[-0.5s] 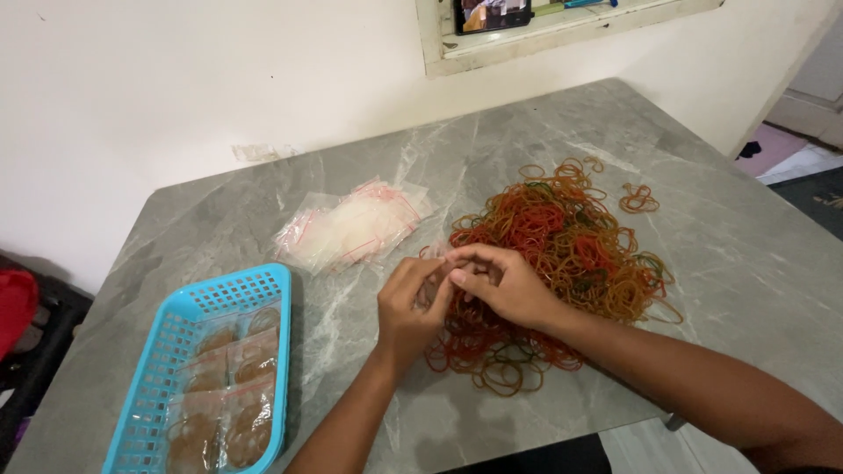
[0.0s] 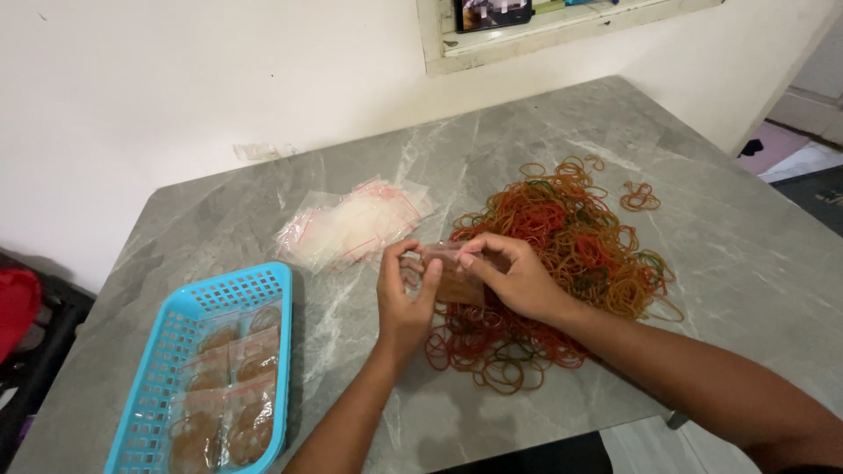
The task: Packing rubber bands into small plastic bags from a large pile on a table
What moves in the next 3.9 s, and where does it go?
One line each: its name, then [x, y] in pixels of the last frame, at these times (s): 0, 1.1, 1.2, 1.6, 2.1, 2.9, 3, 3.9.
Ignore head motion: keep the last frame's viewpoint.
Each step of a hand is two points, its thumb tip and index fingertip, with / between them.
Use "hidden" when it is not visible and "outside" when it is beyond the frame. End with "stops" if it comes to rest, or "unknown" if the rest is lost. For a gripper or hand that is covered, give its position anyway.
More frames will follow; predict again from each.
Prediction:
small clear zip bag of rubber bands: [453, 275] [457, 283] [460, 283] [461, 284] [459, 284] [460, 279] [459, 280] [469, 266]
left hand: [437, 263]/[418, 244] [439, 263]/[456, 269] [457, 267]/[465, 264] [459, 271]/[458, 266] [447, 264]/[457, 260] [437, 263]/[455, 272] [434, 262]/[451, 267] [452, 279]/[453, 262]
right hand: [461, 257]/[453, 253] [458, 251]/[453, 271] [457, 251]/[452, 270] [456, 250]/[448, 273] [454, 246]/[444, 268] [473, 241]/[469, 253] [472, 242]/[466, 251] [479, 228]/[475, 235]

